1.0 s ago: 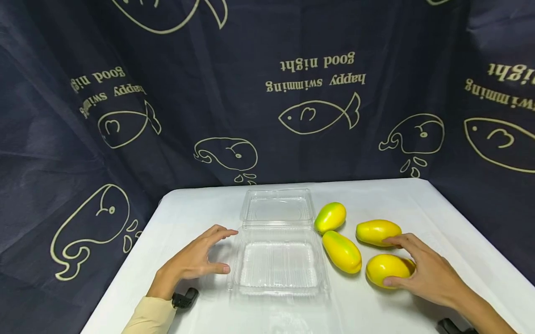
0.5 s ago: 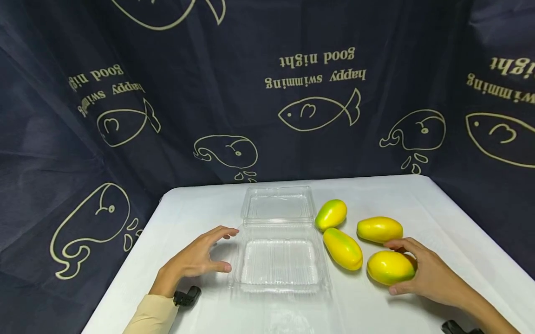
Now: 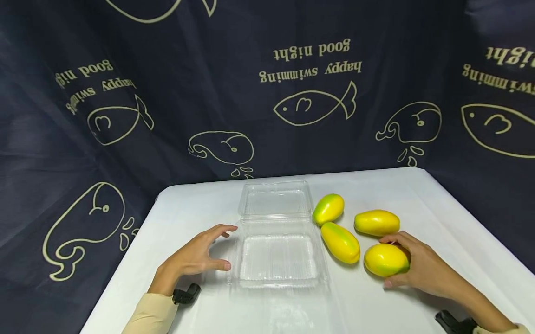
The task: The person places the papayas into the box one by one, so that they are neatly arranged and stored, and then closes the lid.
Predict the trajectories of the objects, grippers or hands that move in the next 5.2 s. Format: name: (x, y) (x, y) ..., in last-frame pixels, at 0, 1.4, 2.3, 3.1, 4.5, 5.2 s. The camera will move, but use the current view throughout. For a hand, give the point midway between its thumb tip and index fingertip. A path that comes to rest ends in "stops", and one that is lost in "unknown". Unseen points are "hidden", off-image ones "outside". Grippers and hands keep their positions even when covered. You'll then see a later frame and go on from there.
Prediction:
yellow-green papaya: (387, 260) (351, 223) (277, 240) (258, 260) (260, 266) (260, 266)
right hand: (383, 264) (346, 226) (274, 243) (254, 263) (261, 258) (299, 240)

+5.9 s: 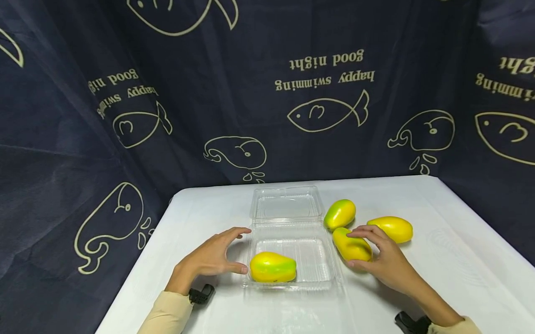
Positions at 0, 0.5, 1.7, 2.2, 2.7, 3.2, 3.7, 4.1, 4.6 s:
yellow-green papaya: (352, 247) (353, 246) (356, 243) (343, 233) (308, 228) (284, 231) (277, 235) (272, 237) (271, 238)
right hand: (349, 251) (353, 253) (360, 248) (348, 238) (313, 230) (288, 233) (280, 234) (274, 236) (275, 236)

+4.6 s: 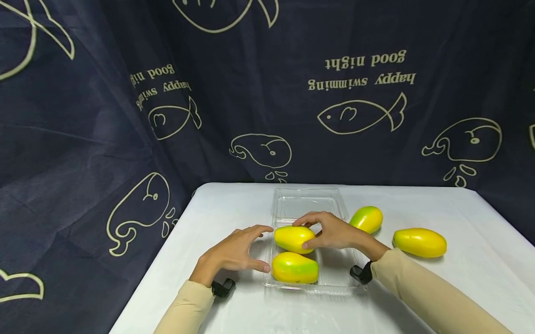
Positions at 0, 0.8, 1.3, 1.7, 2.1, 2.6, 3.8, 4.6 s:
right hand: (299, 238) (302, 246) (303, 245) (306, 232) (320, 213) (358, 197) (427, 221) (422, 235)

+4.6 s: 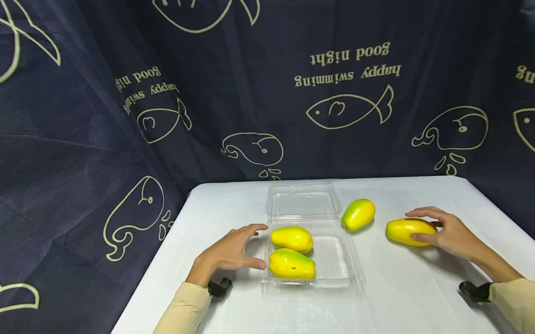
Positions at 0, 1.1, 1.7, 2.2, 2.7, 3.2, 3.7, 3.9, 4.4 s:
yellow papaya: (411, 232) (409, 233) (401, 226) (376, 218) (348, 212) (329, 219) (321, 225) (319, 226) (324, 230)
right hand: (411, 226) (406, 230) (399, 223) (375, 214) (348, 206) (330, 215) (321, 221) (320, 222) (325, 228)

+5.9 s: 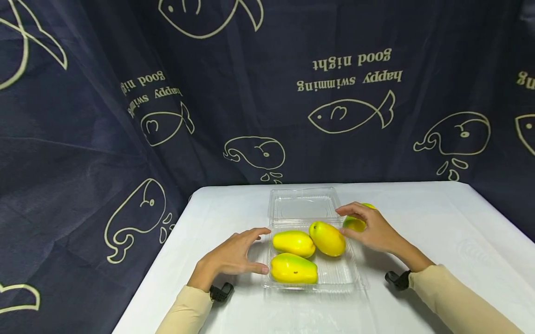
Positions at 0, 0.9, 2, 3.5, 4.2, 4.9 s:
green and yellow papaya: (358, 220) (359, 220) (361, 221) (368, 217) (342, 243) (328, 255)
right hand: (340, 223) (357, 218) (360, 219) (371, 213) (343, 238) (327, 253)

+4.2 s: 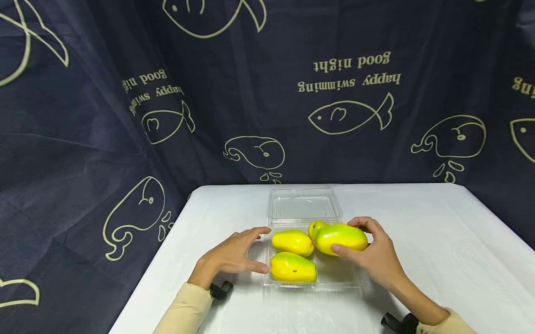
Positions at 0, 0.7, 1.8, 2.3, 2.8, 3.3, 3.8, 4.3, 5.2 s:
green and yellow papaya: (341, 240) (327, 252) (328, 260) (329, 263) stops
right hand: (342, 237) (326, 251) (329, 262) (332, 266) (332, 269) (332, 270) (332, 258) (338, 229) (343, 221)

